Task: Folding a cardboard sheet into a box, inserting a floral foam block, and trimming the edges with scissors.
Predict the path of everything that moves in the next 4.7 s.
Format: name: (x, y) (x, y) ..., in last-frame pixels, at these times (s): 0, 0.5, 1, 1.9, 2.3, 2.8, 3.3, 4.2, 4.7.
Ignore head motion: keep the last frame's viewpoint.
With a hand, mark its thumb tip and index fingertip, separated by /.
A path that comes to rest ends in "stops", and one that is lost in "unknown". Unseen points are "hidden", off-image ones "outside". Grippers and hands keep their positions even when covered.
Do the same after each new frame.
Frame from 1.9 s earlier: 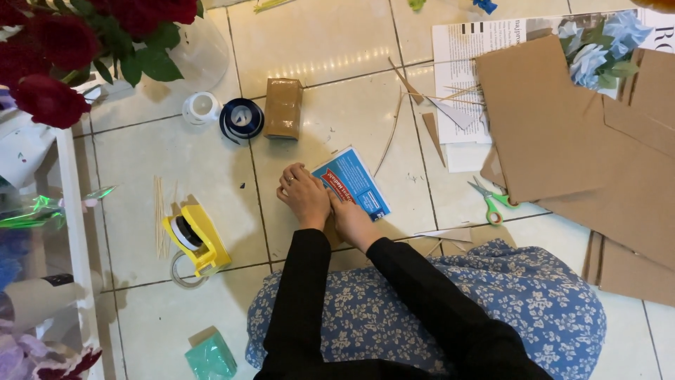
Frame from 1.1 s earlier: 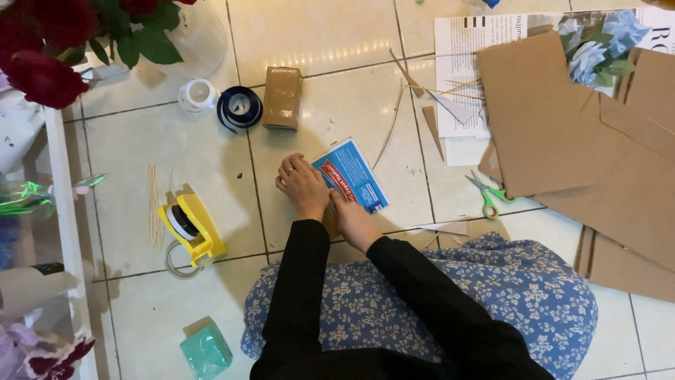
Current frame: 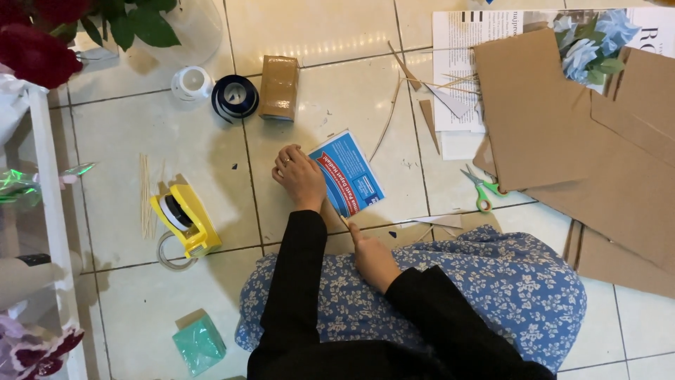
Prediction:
brown cardboard sheet with blue printed side: (337, 179) (339, 180) (340, 181) (338, 183) (358, 182) (371, 186) (373, 187) (361, 192) (379, 172)
pale yellow utility knife: (346, 223) (351, 232) (353, 234) (454, 161) stops
small green floral foam block: hidden hidden hidden hidden (311, 150) (323, 151) (329, 152) (349, 152) (361, 152)
left hand: (306, 157)/(300, 148) (307, 157)/(302, 149) (308, 158)/(303, 149) (320, 172)/(296, 174) (339, 177)/(314, 159) (337, 186)/(334, 165) (344, 186)/(342, 168) (356, 188)/(355, 174) (357, 174)/(328, 152)
right hand: (361, 249)/(352, 222) (368, 265)/(359, 234) (369, 272)/(361, 239) (381, 176)/(396, 160) (396, 166)/(394, 163) (398, 175)/(409, 159) (393, 173)/(416, 157) (385, 188)/(389, 180) (413, 168)/(423, 151)

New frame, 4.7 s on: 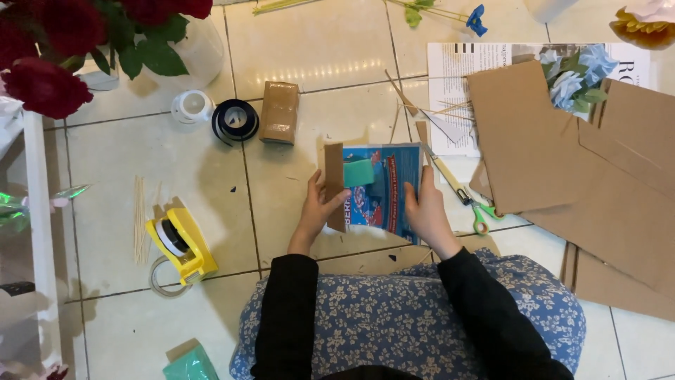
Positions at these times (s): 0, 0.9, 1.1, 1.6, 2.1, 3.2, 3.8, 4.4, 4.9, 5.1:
brown cardboard sheet with blue printed side: (371, 190) (355, 156) (364, 172) (356, 190) (357, 204) (356, 197) (374, 210) (363, 181) (353, 181) (352, 179)
small green floral foam block: (359, 172) (313, 177) stops
left hand: (350, 192)/(320, 170) (341, 209)/(288, 166) (323, 196)/(306, 163) (299, 190)/(323, 180) (313, 195)/(346, 186) (307, 199)/(333, 190) (364, 216)/(352, 178) (342, 206)/(331, 176) (346, 191)/(331, 174) (345, 189)/(329, 175)
right hand: (405, 187)/(414, 170) (421, 171)/(415, 169) (401, 181)/(410, 159) (392, 188)/(398, 168) (380, 208)/(380, 186) (390, 198)/(391, 185) (374, 225)/(375, 201) (415, 180)/(411, 184) (396, 193)/(388, 191) (403, 190)/(395, 198)

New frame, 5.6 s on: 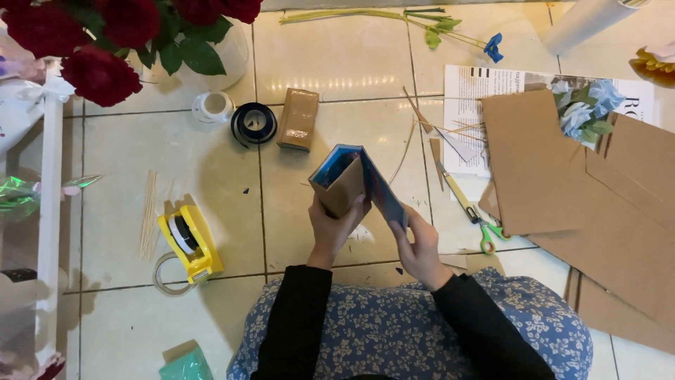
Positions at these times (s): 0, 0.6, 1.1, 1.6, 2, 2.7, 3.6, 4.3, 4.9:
brown cardboard sheet with blue printed side: (353, 184) (363, 190) (362, 203) (365, 201) (382, 204) (368, 210) (368, 215) (376, 213) (382, 205)
left hand: (370, 196)/(345, 183) (376, 217)/(338, 170) (380, 232)/(340, 174) (379, 221)/(341, 173) (394, 230)/(359, 185) (376, 227)/(362, 195) (370, 224)/(361, 193) (395, 206)/(366, 194) (400, 194)/(359, 189)
right hand: (395, 221)/(393, 208) (386, 225)/(385, 205) (373, 234)/(377, 217) (390, 222)/(385, 207) (373, 225)/(396, 201) (369, 235)/(386, 199) (397, 207)/(394, 223) (377, 233)/(388, 216) (387, 226)/(394, 215)

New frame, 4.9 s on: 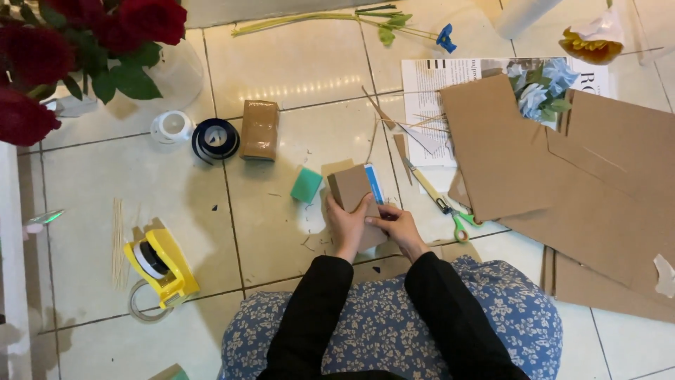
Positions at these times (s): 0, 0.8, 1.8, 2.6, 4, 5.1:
pale yellow utility knife: (429, 189) (430, 179) (405, 189) (388, 186) (380, 190) (387, 236)
left hand: (373, 190)/(334, 188) (369, 200)/(326, 175) (366, 202)/(341, 166) (360, 190)/(355, 169) stops
right hand: (365, 223)/(372, 211) (415, 193)/(417, 181) (379, 216)/(394, 214) (381, 202)/(376, 191) (374, 218)/(372, 195) (386, 263)/(381, 238)

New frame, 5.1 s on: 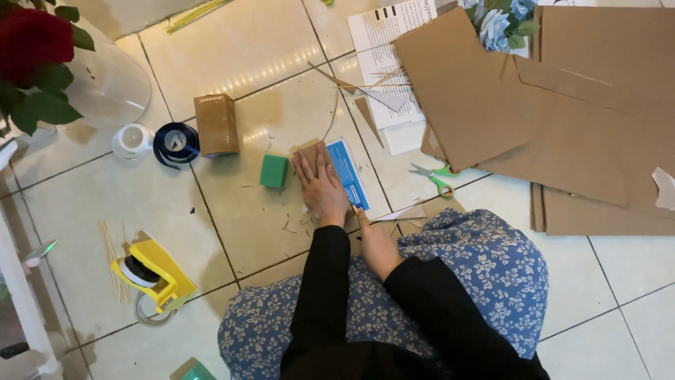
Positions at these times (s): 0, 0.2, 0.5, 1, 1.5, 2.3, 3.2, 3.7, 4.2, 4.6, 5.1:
brown cardboard sheet with blue printed side: (331, 179) (330, 180) (330, 180) (331, 182) (329, 179) (305, 197) (320, 205) (314, 205) (294, 202) stops
pale yellow utility knife: (356, 210) (361, 220) (362, 225) (379, 221) (411, 168) stops
left hand: (330, 165)/(319, 146) (330, 165)/(318, 146) (330, 165)/(318, 146) (332, 166)/(319, 147) (337, 165)/(292, 164) (310, 203)/(292, 187) (320, 212)/(306, 186) (318, 212)/(301, 184) (315, 207)/(296, 212) (319, 210)/(301, 218) (322, 199)/(306, 192)
right hand: (368, 235)/(361, 210) (371, 248)/(364, 219) (374, 256)/(367, 226) (391, 253)/(390, 227) (346, 191)/(365, 175) (314, 224)/(325, 182) (329, 191)/(327, 194) (324, 194)/(328, 197) (320, 197)/(316, 199) (320, 195)/(315, 200) (312, 211)/(301, 178)

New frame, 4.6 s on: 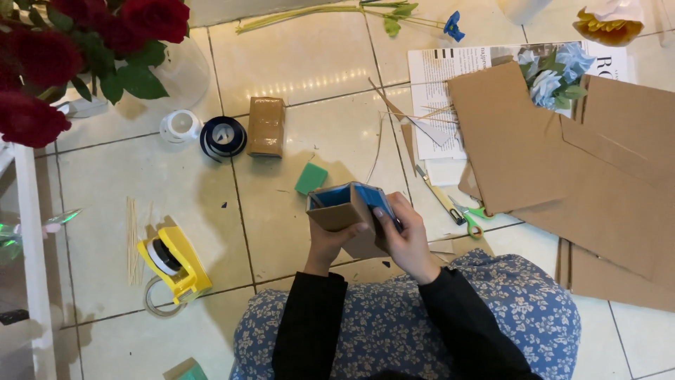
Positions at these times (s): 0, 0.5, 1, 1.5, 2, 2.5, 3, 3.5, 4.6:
brown cardboard sheet with blue printed side: (350, 214) (339, 211) (345, 203) (350, 223) (358, 217) (355, 207) (352, 228) (349, 224) (339, 220)
left hand: (373, 222)/(353, 226) (364, 213)/(347, 204) (368, 201)/(337, 183) (374, 255)/(354, 195) (383, 251)/(359, 194) (387, 229)/(350, 192) (359, 197)/(349, 198) (327, 194)/(337, 200) (323, 199)/(325, 177)
right hand: (375, 208)/(369, 212) (361, 222)/(356, 189) (344, 251)/(366, 184) (353, 263)/(357, 203) (354, 263)/(355, 212) (347, 231)/(363, 214) (349, 232)/(353, 206) (346, 243)/(353, 207) (369, 213)/(362, 218)

